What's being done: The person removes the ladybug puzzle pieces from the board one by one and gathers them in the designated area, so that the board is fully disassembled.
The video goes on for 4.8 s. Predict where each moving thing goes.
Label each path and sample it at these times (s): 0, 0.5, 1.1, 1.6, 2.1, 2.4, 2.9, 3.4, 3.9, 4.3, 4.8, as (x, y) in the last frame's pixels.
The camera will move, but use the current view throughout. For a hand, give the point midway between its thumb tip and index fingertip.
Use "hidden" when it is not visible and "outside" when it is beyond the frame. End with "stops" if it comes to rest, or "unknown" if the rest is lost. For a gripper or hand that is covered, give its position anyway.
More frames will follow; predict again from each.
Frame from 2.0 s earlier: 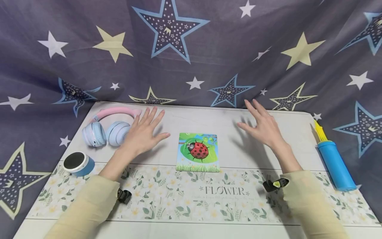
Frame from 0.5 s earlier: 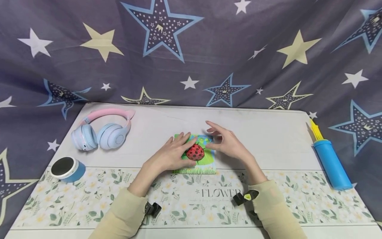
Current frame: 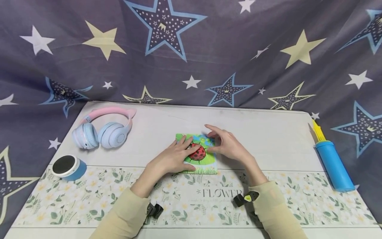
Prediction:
blue and green corner puzzle piece: (207, 141) (207, 141) (207, 141) (207, 141) (207, 142) (208, 142) (208, 141) (208, 141) (209, 141) (210, 140) (229, 136)
right hand: (202, 137) (202, 140) (202, 143) (201, 143) (201, 143) (201, 143) (201, 144) (203, 142) (203, 142) (205, 139) (226, 135)

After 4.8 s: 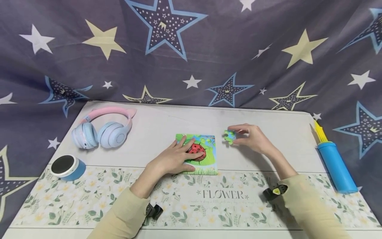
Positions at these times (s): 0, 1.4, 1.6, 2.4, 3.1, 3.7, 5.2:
blue and green corner puzzle piece: (230, 137) (266, 138) stops
right hand: (226, 136) (261, 138) (261, 137) (261, 137) (260, 129) (244, 118) (197, 140)

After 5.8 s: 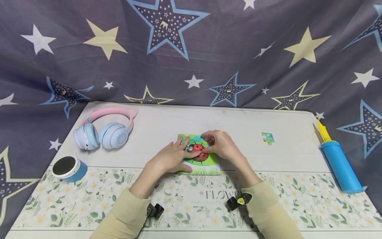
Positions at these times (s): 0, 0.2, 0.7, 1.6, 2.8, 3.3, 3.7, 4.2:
blue, green and red edge puzzle piece: (199, 141) (199, 141) (199, 141) (199, 141) (199, 139) (203, 139) (217, 137) (238, 134)
right hand: (198, 143) (197, 144) (197, 143) (198, 143) (199, 140) (202, 139) (218, 136) (239, 135)

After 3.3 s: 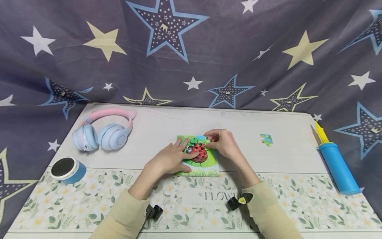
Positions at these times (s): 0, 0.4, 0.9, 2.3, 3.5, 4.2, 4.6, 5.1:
blue, green and red edge puzzle piece: (202, 140) (216, 138) (237, 136) (247, 137) stops
right hand: (201, 140) (217, 137) (238, 136) (248, 136) (226, 113) (193, 130) (186, 138) (185, 141)

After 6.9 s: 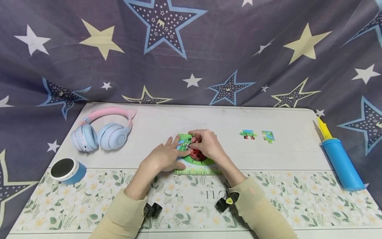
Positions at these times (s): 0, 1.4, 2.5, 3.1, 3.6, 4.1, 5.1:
green corner puzzle piece with ladybug eye: (186, 139) (225, 129) (229, 133) stops
right hand: (185, 139) (224, 128) (228, 132) (229, 131) (240, 112) (214, 125) (202, 149)

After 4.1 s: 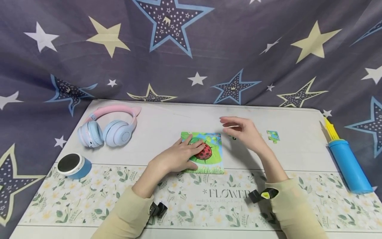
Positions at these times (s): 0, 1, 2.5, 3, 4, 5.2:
green puzzle piece with red spotted tab: (213, 151) (213, 151) (213, 151) (214, 150) (228, 146) (277, 150)
right hand: (218, 124) (206, 147) (206, 151) (206, 152) (226, 144) (274, 149)

